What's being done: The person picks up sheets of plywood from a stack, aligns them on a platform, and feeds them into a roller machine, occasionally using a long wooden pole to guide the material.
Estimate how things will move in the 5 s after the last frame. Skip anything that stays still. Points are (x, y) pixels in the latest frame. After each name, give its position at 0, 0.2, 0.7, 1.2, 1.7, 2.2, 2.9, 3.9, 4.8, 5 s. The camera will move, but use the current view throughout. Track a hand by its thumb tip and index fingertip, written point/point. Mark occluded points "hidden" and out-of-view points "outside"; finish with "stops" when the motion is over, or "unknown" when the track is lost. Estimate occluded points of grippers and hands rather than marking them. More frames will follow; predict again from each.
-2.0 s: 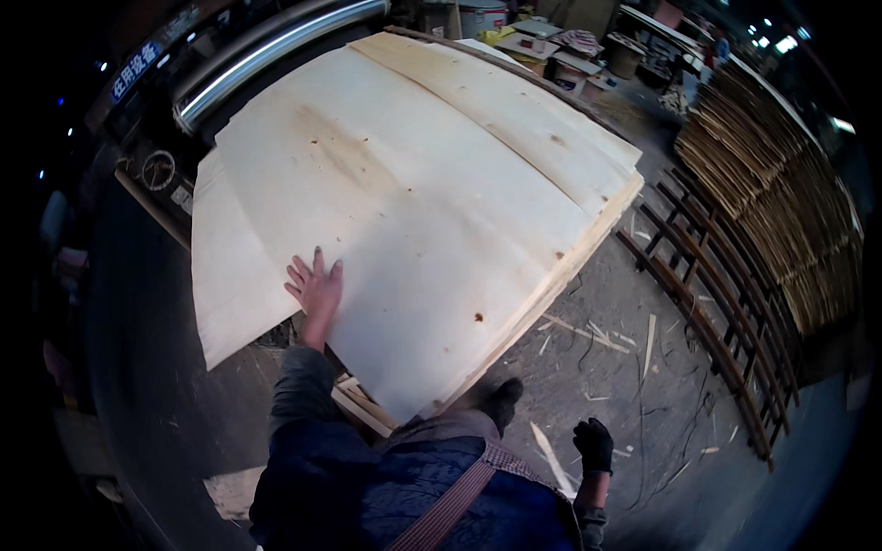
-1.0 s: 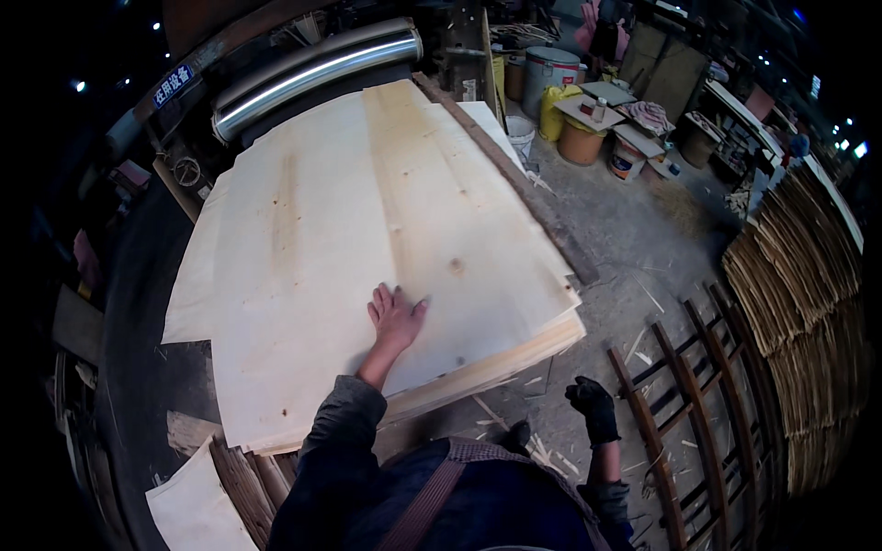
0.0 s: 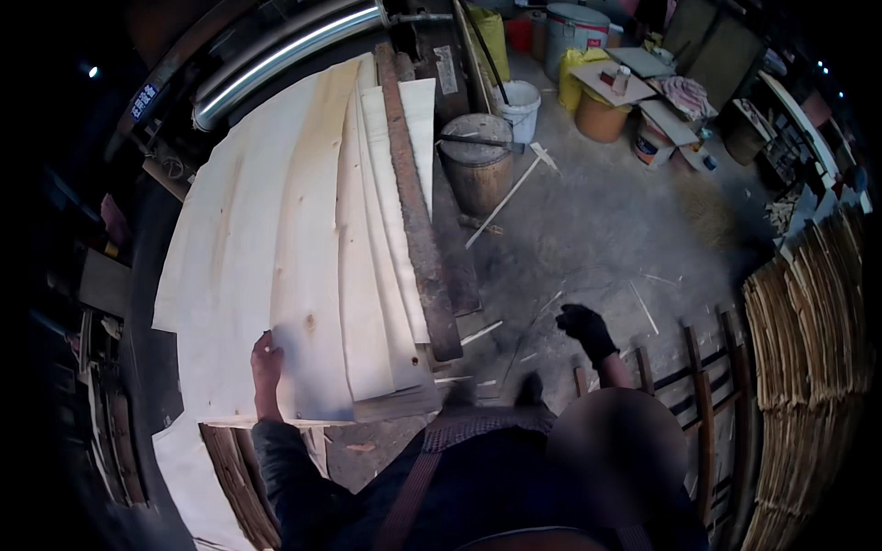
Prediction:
dark metal pipe: hidden hidden (437, 200) (437, 200) (432, 193) (447, 144) (479, 53) (472, 54) (496, 149) (490, 146)
left hand: (275, 346)/(268, 330) (292, 344)/(279, 327) (324, 273)/(314, 255) (343, 183)/(334, 175) (351, 173)/(337, 173) (353, 175)/(338, 174) (354, 188)/(343, 179) stops
right hand: (564, 318)/(559, 310) (576, 303)/(571, 296) (545, 281)/(537, 278) (509, 232)/(508, 237) (433, 209)/(438, 210) (438, 213)/(441, 212) (473, 56)/(486, 44) (467, 51)/(474, 32) (490, 151)/(492, 134) (486, 159)/(492, 152)

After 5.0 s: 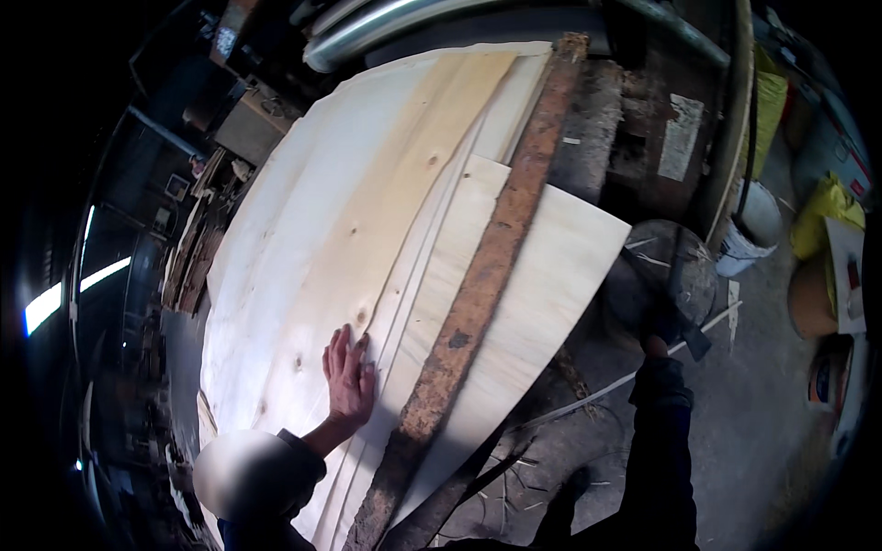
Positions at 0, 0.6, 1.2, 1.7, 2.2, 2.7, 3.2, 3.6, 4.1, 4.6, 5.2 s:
dark metal pipe: (671, 296) (662, 317) (662, 317) (662, 317) (662, 317) (662, 317) hidden hidden hidden hidden hidden
yellow-streaked veneer sheet: (372, 227) (372, 227) (372, 227) (372, 227) (372, 227) (389, 326) (374, 342) (352, 324) (420, 304) (368, 261) hidden
left hand: (368, 375)/(363, 345) (378, 362)/(368, 336) (332, 454)/(332, 433) (283, 548)/(278, 540) (293, 549)/(291, 540) (281, 529)/(281, 522) (255, 491)/(257, 485) (259, 472)/(260, 464) (253, 480)/(253, 472) (258, 510)/(258, 505) (253, 527)/(256, 525)
right hand: (655, 309)/(670, 301) (637, 390)/(647, 370) outside (420, 549)/(419, 532) outside/(309, 533) (302, 516)/(320, 500) (260, 481)/(260, 471) (251, 474)/(251, 461) (291, 472)/(305, 458) (237, 407)/(228, 396) (228, 446)/(229, 442)

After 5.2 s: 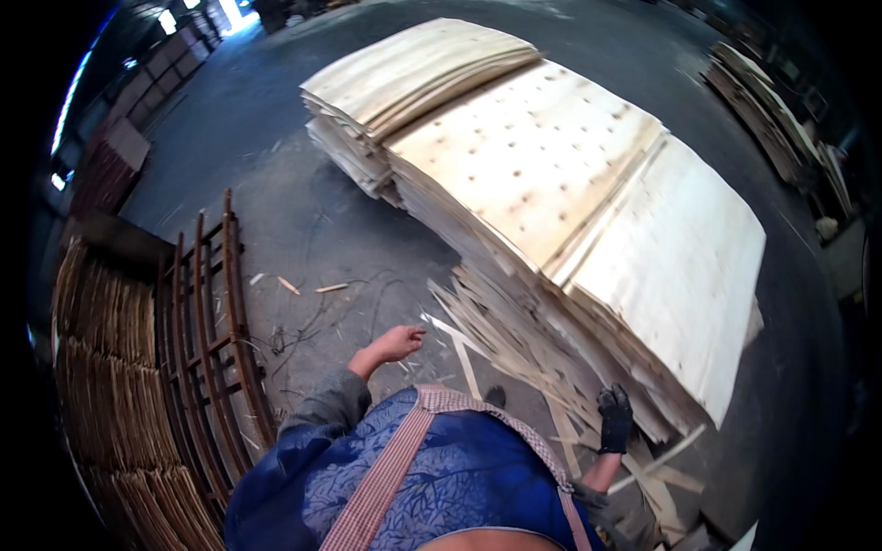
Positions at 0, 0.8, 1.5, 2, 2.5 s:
bundle of pale veneer sheets: (413, 72) (413, 72) (405, 70) (402, 62) (392, 68)
left hand: (418, 347)/(423, 333) (337, 160)/(344, 167) (364, 141)/(370, 148) (352, 120)/(355, 124) (355, 110)/(359, 114)
right hand: (605, 399)/(611, 389) (421, 168)/(426, 170) (399, 115)/(401, 116) (409, 106)/(413, 112) (394, 92)/(395, 97)

